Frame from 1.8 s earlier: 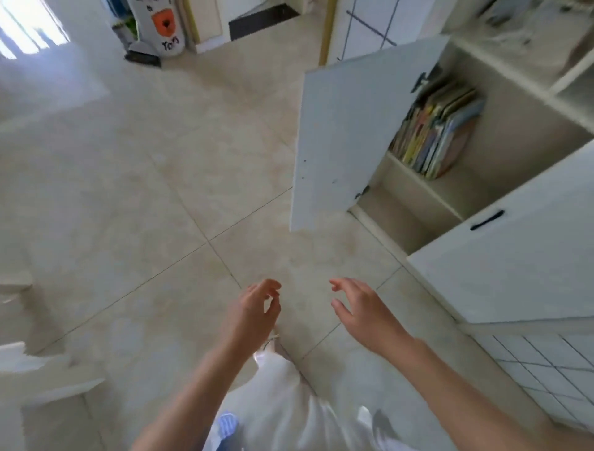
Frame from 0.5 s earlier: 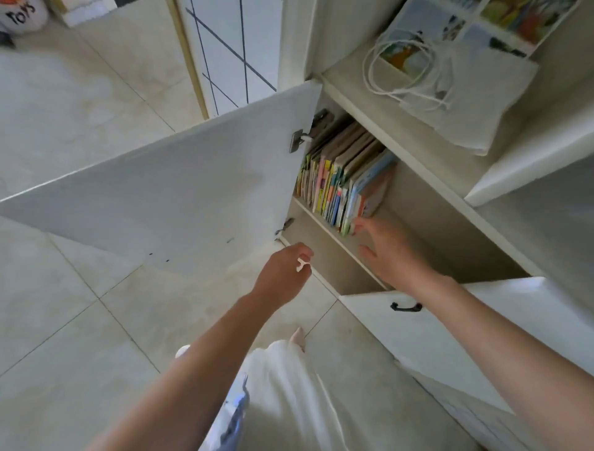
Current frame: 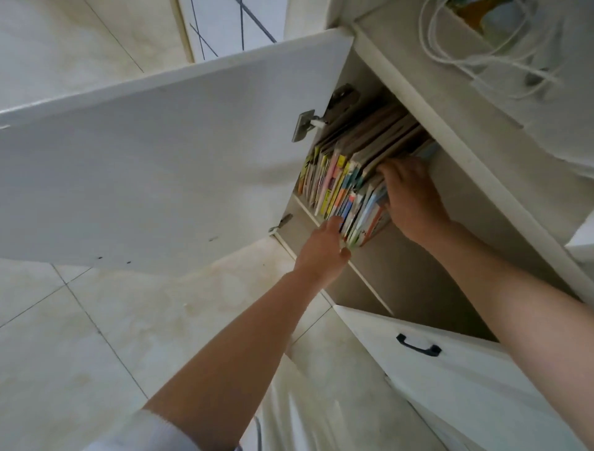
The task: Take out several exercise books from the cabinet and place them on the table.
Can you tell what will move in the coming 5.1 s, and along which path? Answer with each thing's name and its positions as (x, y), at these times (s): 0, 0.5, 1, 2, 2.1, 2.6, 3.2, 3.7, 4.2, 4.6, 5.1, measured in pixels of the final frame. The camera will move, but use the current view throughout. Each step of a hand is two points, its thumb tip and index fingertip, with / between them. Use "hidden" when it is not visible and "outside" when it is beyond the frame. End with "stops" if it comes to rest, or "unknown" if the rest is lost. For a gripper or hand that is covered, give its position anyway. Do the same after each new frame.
bunch of exercise books with orange and blue covers: (376, 200) (384, 195) (391, 195) (373, 223) (372, 221) (364, 228) (344, 232) (306, 262) (265, 329) (236, 416) outside
left hand: (347, 246)/(345, 217) (365, 233)/(348, 195) (373, 232)/(360, 203) (356, 249)/(336, 228) (357, 247)/(337, 223) (343, 257)/(327, 231) (323, 249)/(306, 229) (282, 268)/(272, 242) (213, 335)/(212, 309) outside/(145, 448) unknown
right hand: (386, 205)/(382, 170) (384, 209)/(374, 179) (390, 216)/(381, 188) (350, 252)/(340, 211) (347, 251)/(339, 214) (377, 246)/(428, 195) (355, 247)/(370, 204) (327, 268)/(347, 231) (285, 316)/(303, 281) (241, 439)/(271, 356) outside

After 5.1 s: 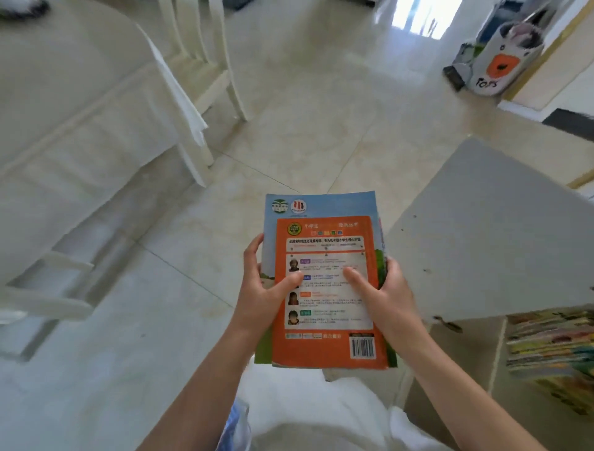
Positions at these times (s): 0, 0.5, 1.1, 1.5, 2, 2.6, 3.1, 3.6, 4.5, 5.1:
bunch of exercise books with orange and blue covers: (325, 281) (96, 261) outside outside outside outside outside outside outside outside
left hand: (303, 274)/(271, 236) (96, 262)/(54, 239) outside outside outside outside outside outside outside outside
right hand: (342, 270)/(362, 259) (138, 253)/(158, 235) (36, 179)/(44, 161) outside outside outside (1, 64)/outside (9, 69)/outside outside outside

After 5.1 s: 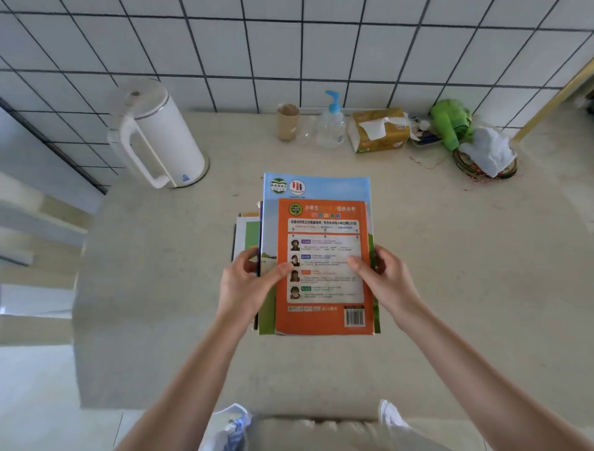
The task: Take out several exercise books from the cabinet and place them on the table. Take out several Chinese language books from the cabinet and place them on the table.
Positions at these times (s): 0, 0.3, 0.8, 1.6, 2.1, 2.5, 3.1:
bunch of exercise books with orange and blue covers: (318, 256) (277, 254) (272, 255) (268, 256) (266, 255) (268, 266) hidden
left hand: (289, 263)/(268, 249) (253, 256)/(246, 254) (248, 258)/(242, 259) (259, 265)/(233, 238) (262, 279)/(259, 246) (338, 354)/(347, 331) outside
right hand: (349, 256)/(353, 249) (309, 251)/(313, 250) (302, 252)/(314, 243) (295, 270)/(315, 238) (309, 285)/(323, 260) (381, 394)/(399, 364) outside

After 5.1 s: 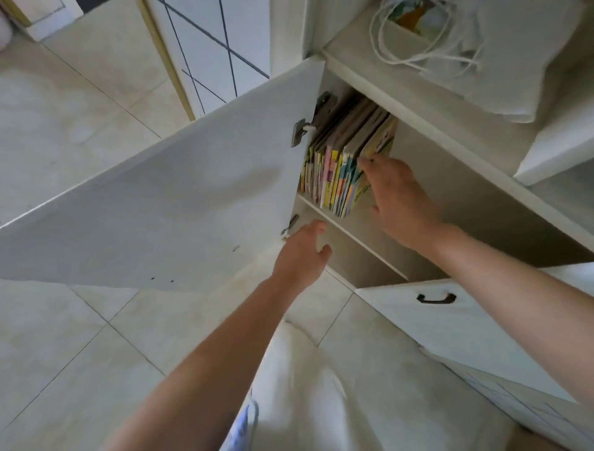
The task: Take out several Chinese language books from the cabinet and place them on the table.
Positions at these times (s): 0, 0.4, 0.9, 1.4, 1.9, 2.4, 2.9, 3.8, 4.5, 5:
bunch of Chinese language books with yellow covers: (363, 163) (363, 163) (371, 152) (381, 153) (376, 171) (362, 187) (353, 202) (336, 285) outside outside
left hand: (329, 243)/(327, 222) (334, 214)/(326, 188) (344, 203)/(337, 177) (358, 199)/(342, 175) (355, 204)/(341, 184) (338, 218)/(324, 199) (327, 227)/(317, 210) (301, 310)/(272, 286) outside unknown
right hand: (376, 206)/(366, 158) (366, 176)/(345, 145) (362, 180)/(351, 152) (365, 184)/(360, 158) (361, 200)/(354, 173) (375, 194)/(405, 143) (364, 212)/(364, 189) (383, 293)/(377, 277) outside outside

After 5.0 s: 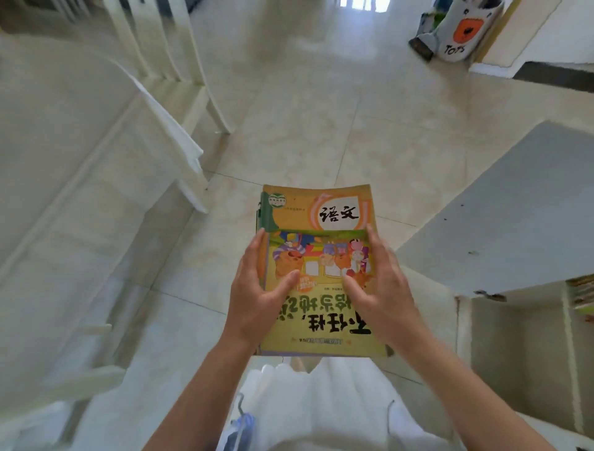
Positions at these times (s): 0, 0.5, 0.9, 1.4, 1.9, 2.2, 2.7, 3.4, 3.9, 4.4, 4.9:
bunch of Chinese language books with yellow covers: (318, 272) (229, 236) (175, 230) (74, 223) (33, 191) (26, 166) outside (13, 170) (33, 176) outside outside
left hand: (301, 272)/(264, 227) (190, 232)/(150, 215) (126, 224)/(75, 221) outside outside outside outside outside outside outside outside
right hand: (344, 273)/(368, 222) (230, 215)/(229, 174) (162, 196)/(147, 162) (35, 187)/(13, 160) outside outside outside outside (9, 142)/(6, 136) outside outside

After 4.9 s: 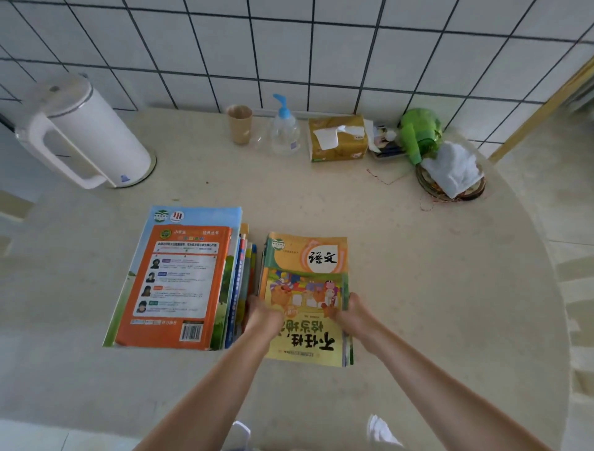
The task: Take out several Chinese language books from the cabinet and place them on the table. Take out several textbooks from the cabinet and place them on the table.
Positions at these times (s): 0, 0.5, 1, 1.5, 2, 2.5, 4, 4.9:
bunch of Chinese language books with yellow covers: (304, 298) (302, 295) (296, 286) (296, 286) (296, 286) hidden hidden hidden
left hand: (273, 322)/(255, 297) (283, 321)/(262, 287) (295, 324)/(295, 294) (398, 437)/(409, 428) outside outside unknown
right hand: (322, 310)/(324, 304) (322, 306)/(331, 294) (366, 353)/(367, 325) outside outside unknown

